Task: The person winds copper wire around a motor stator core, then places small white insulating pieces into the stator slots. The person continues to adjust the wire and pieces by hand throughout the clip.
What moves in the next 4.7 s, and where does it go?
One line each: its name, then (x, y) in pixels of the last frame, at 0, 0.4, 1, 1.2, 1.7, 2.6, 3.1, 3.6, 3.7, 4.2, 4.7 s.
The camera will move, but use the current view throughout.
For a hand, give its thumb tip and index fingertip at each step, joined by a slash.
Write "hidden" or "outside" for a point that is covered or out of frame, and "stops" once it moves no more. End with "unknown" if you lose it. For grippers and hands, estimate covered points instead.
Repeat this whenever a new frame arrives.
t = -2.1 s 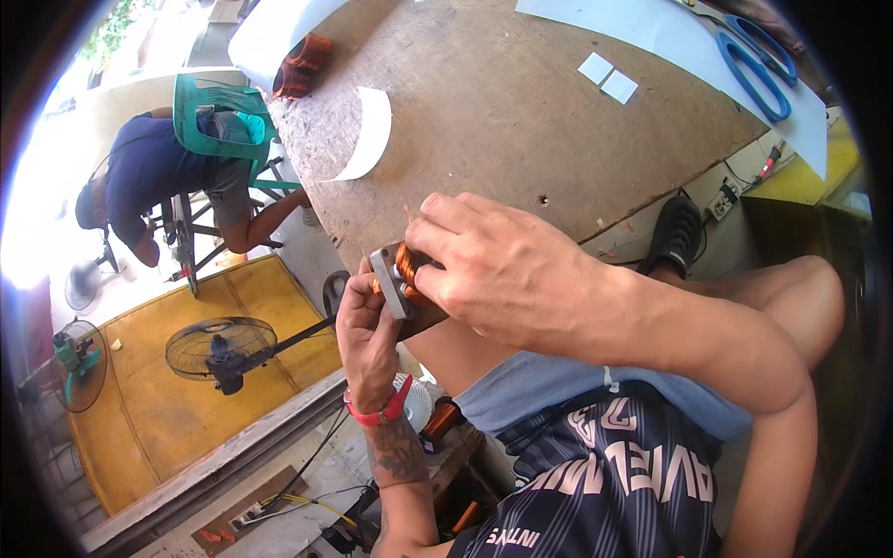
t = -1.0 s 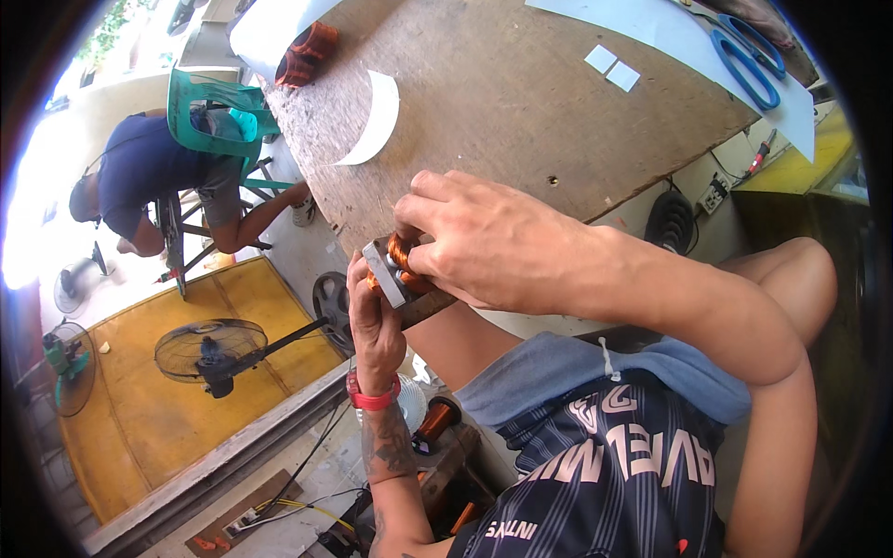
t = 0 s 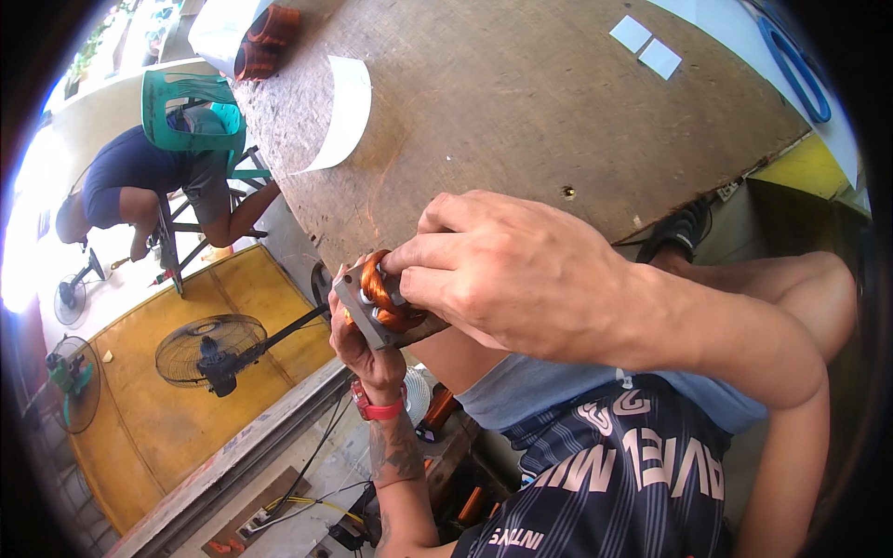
motor stator with copper coils: (375, 300) (373, 302) (377, 301) (378, 298) (376, 304) (374, 299) (376, 287) (388, 287) (395, 286) stops
left hand: (377, 320)/(370, 290) (373, 320)/(365, 292) (381, 322)/(374, 305) (403, 334)/(374, 309) (408, 328)/(380, 304) (363, 328)/(360, 300) (365, 296)/(359, 280) (365, 290)/(359, 275) (374, 292)/(367, 279) (390, 300)/(384, 287) (396, 307)/(386, 292)
right hand: (441, 296)/(426, 283) (439, 304)/(420, 289) (427, 303)/(411, 284) (422, 299)/(408, 281) (453, 314)/(424, 294) (413, 282)/(397, 255) (431, 294)/(408, 267) (428, 296)/(415, 272) (437, 292)/(424, 268) (445, 289)/(425, 265) (442, 285)/(423, 264)

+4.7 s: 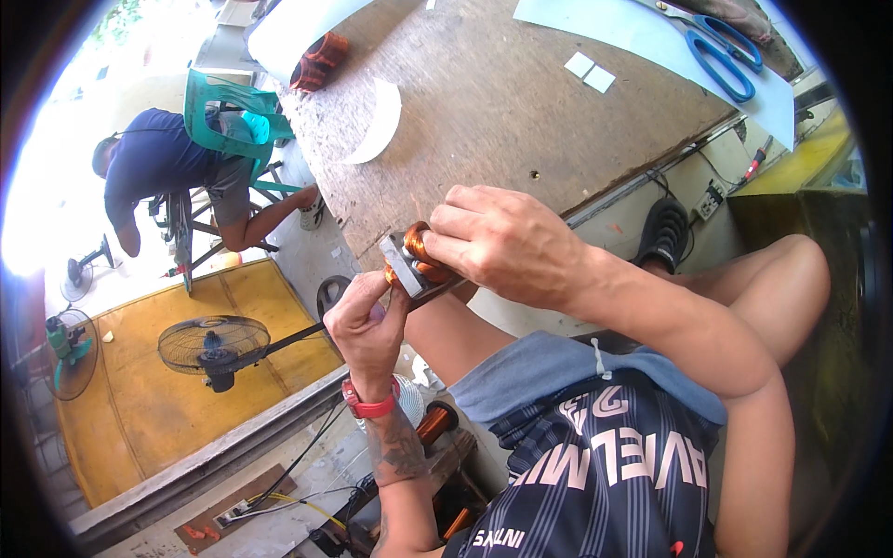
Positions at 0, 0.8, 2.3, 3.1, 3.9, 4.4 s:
motor stator with copper coils: (409, 261) (410, 258) (412, 257) (410, 259) (394, 256) (391, 244)
left hand: (403, 288)/(395, 271) (401, 280)/(399, 268) (405, 269)/(405, 256) (405, 274)/(407, 249) (386, 265)/(384, 248) (379, 253)/(376, 238)
right hand: (443, 255)/(430, 238) (440, 250)/(424, 233) (445, 258)/(425, 244) (444, 257)/(429, 243) (426, 249)/(419, 231) (433, 234)/(426, 214)

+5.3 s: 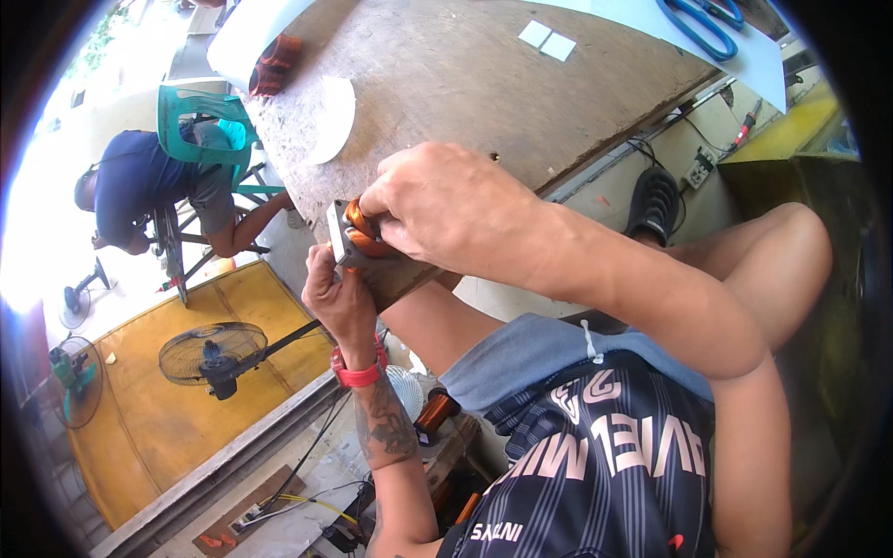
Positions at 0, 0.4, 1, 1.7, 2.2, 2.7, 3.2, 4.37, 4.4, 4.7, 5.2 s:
left hand: (347, 251)/(344, 234) (351, 240)/(347, 220) (354, 248)/(350, 224) (355, 247)/(344, 230) (353, 250)/(344, 233) (349, 235)/(339, 224) (348, 232)/(342, 211) (346, 249)/(341, 226) (347, 250)/(341, 227) (342, 240)/(337, 219) (343, 231)/(340, 215)
right hand: (383, 217)/(389, 215) (380, 215)/(376, 207) (372, 222)/(373, 205) (380, 217)/(373, 207) (382, 224)/(383, 212) (380, 196)/(373, 191) (378, 207)/(376, 197) (379, 214)/(377, 204) (379, 215)/(376, 203) (382, 212)/(377, 192) (385, 169)/(382, 156)

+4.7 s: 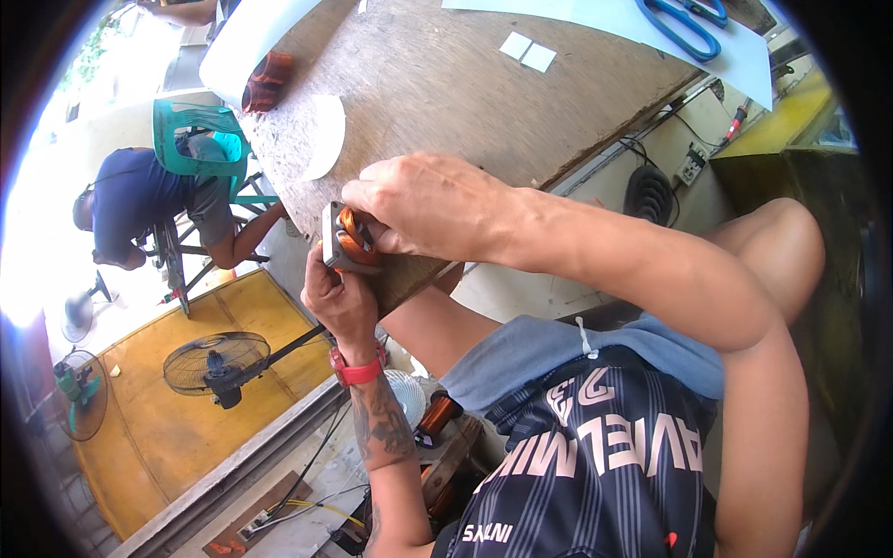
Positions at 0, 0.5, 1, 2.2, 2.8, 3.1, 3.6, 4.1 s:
left hand: (338, 252)/(332, 232) (339, 244)/(334, 229) (344, 243)/(337, 225) (343, 249)/(340, 228) (332, 241)/(326, 224) (359, 287)/(341, 255) (362, 274)/(346, 242) (361, 262)/(343, 244)
right hand: (374, 227)/(368, 207) (373, 186)/(371, 173) (369, 219)/(362, 198) (370, 208)/(371, 189) (413, 215)/(403, 191) (416, 262)/(399, 242) (401, 254)/(390, 235) (432, 261)/(401, 231)

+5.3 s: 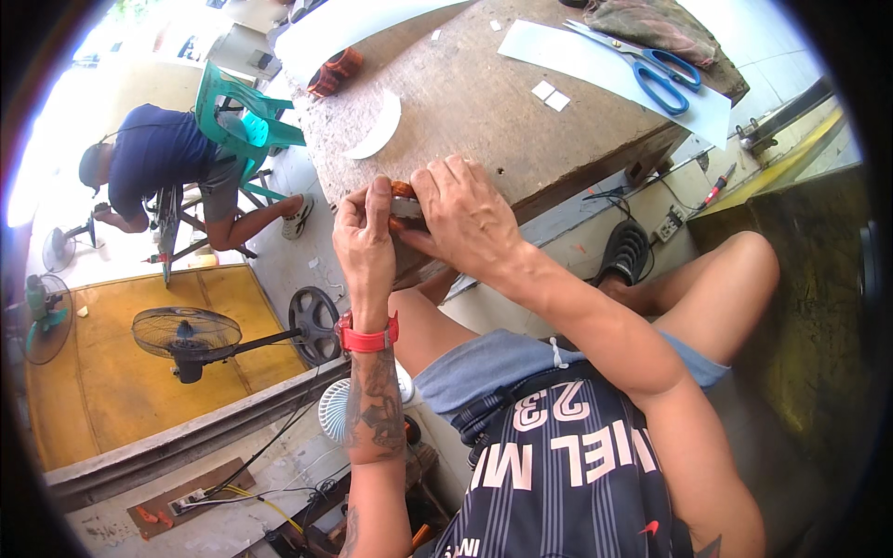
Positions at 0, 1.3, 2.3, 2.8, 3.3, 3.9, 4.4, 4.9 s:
motor stator with copper coils: (395, 206) (399, 178) (399, 178) (399, 178) (399, 178) (399, 178) (388, 191) (384, 201)
small white insulating square: (557, 100) hidden (466, 279) (471, 278) (467, 287) (465, 289) (504, 162) hidden
left hand: (378, 178)/(385, 192) (410, 235)/(388, 214) (470, 293)/(458, 268) (471, 291)/(462, 270) (468, 300)/(458, 282) (466, 300)/(453, 281) (362, 202)/(378, 209) (364, 219)/(383, 213)
right hand: (407, 230)/(420, 186) (549, 200)/(529, 187) (484, 285)/(473, 259) (485, 283)/(480, 265) (482, 290)/(477, 270) (478, 295)/(474, 274) (513, 171)/(503, 151) (415, 208)/(411, 190)

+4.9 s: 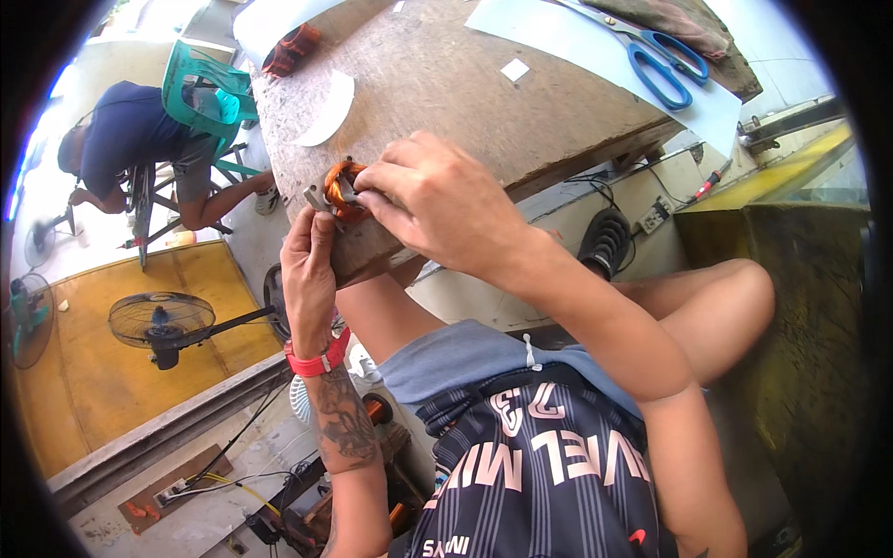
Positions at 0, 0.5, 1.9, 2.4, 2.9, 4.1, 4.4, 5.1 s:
motor stator with copper coils: (339, 193) (344, 195) (355, 197) (351, 198) (348, 199) (350, 187) (352, 165) (346, 175)
small white insulating square: hidden hidden (372, 201) (393, 211) (368, 204) (363, 191) hidden hidden
small white insulating square: (515, 70) (515, 70) (515, 70) (515, 70) (515, 70) (515, 70) (512, 69) (434, 273)
left hand: (321, 210)/(343, 201) (347, 223)/(343, 207) (341, 223)/(339, 197) (335, 225)/(334, 194) (338, 229)/(334, 196) (319, 206)/(332, 186) (328, 170)/(348, 170) (438, 293)/(431, 266)
right hand: (372, 200)/(368, 181) (368, 210)/(369, 195) (410, 235)/(389, 209) (407, 233)/(402, 202) (387, 226)/(382, 199) (400, 239)/(378, 204) (518, 104)/(520, 67) (454, 274)/(439, 252)

